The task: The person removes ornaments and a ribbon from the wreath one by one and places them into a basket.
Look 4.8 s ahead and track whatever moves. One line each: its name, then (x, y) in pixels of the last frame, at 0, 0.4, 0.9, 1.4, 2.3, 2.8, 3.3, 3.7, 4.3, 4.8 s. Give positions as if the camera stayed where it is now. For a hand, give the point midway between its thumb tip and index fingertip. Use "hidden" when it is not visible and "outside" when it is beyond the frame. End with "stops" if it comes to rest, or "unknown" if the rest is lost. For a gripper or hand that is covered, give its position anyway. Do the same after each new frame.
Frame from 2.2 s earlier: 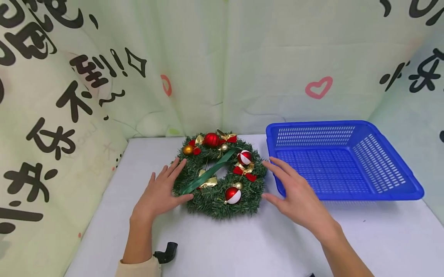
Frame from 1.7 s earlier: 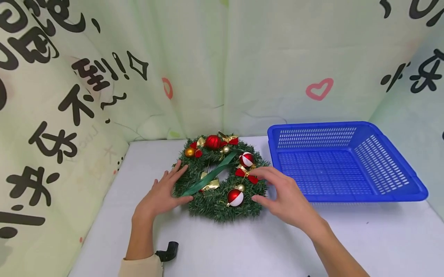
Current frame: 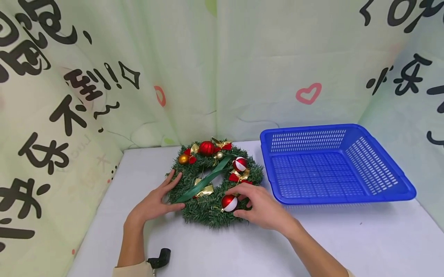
red and white ball ornament: (230, 203) (229, 204) (230, 204) (230, 205) (237, 197) (243, 191) (250, 186) (260, 181) (274, 175) (285, 174)
right hand: (235, 203) (235, 205) (234, 204) (234, 203) (242, 196) (247, 191) (254, 186) (264, 181) (277, 175) (288, 174)

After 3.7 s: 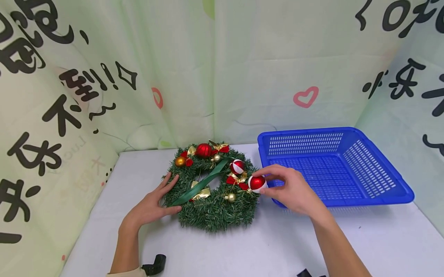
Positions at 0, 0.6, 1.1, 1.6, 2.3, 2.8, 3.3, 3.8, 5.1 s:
red and white ball ornament: (258, 183) (271, 177) (283, 176) (288, 182) (286, 192) (286, 195) stops
right hand: (262, 184) (275, 178) (286, 177) (290, 182) (289, 191) (287, 195) (286, 190) (286, 189) (260, 177)

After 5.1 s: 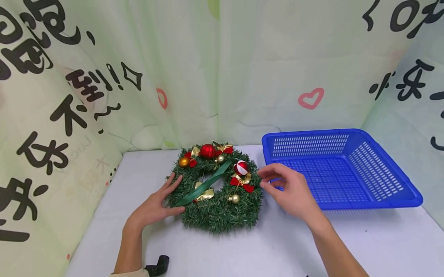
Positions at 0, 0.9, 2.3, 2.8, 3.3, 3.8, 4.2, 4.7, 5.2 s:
small gold ball ornament: (235, 199) (235, 199) (236, 199) (235, 199) (234, 200) (233, 200) (234, 200) (239, 196) (242, 193)
right hand: (264, 179) (244, 196) (238, 199) (239, 200) (239, 200) (239, 201) (238, 201) (243, 196) (247, 193)

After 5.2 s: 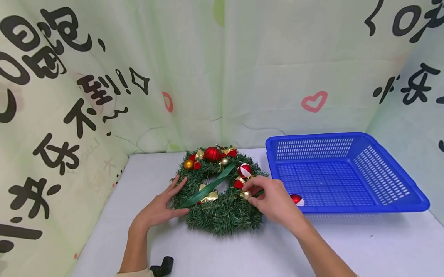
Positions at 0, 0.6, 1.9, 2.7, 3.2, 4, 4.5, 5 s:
small gold ball ornament: (246, 195) (260, 185) (285, 174) (288, 181) (288, 185) (287, 187) (287, 192) (286, 192)
right hand: (251, 195) (266, 185) (289, 175) (291, 181) (290, 186) stops

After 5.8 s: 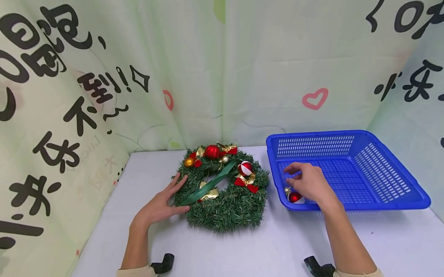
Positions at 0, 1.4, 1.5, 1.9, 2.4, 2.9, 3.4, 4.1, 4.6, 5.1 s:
right hand: (289, 175) (257, 167) (255, 167) (249, 164) (249, 165) (248, 168) (248, 168) (250, 168) (250, 167) (253, 164)

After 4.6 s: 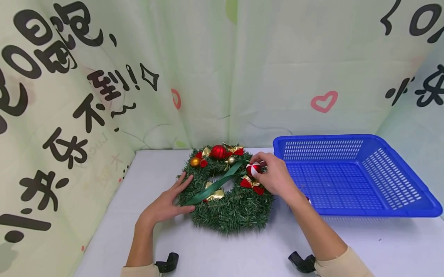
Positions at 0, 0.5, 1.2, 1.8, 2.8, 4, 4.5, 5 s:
red and white ball ornament: (254, 169) (257, 166) (268, 165) (284, 164) (303, 172) (307, 186) stops
right hand: (257, 168) (260, 166) (270, 164) (286, 161) (303, 169) (308, 184) stops

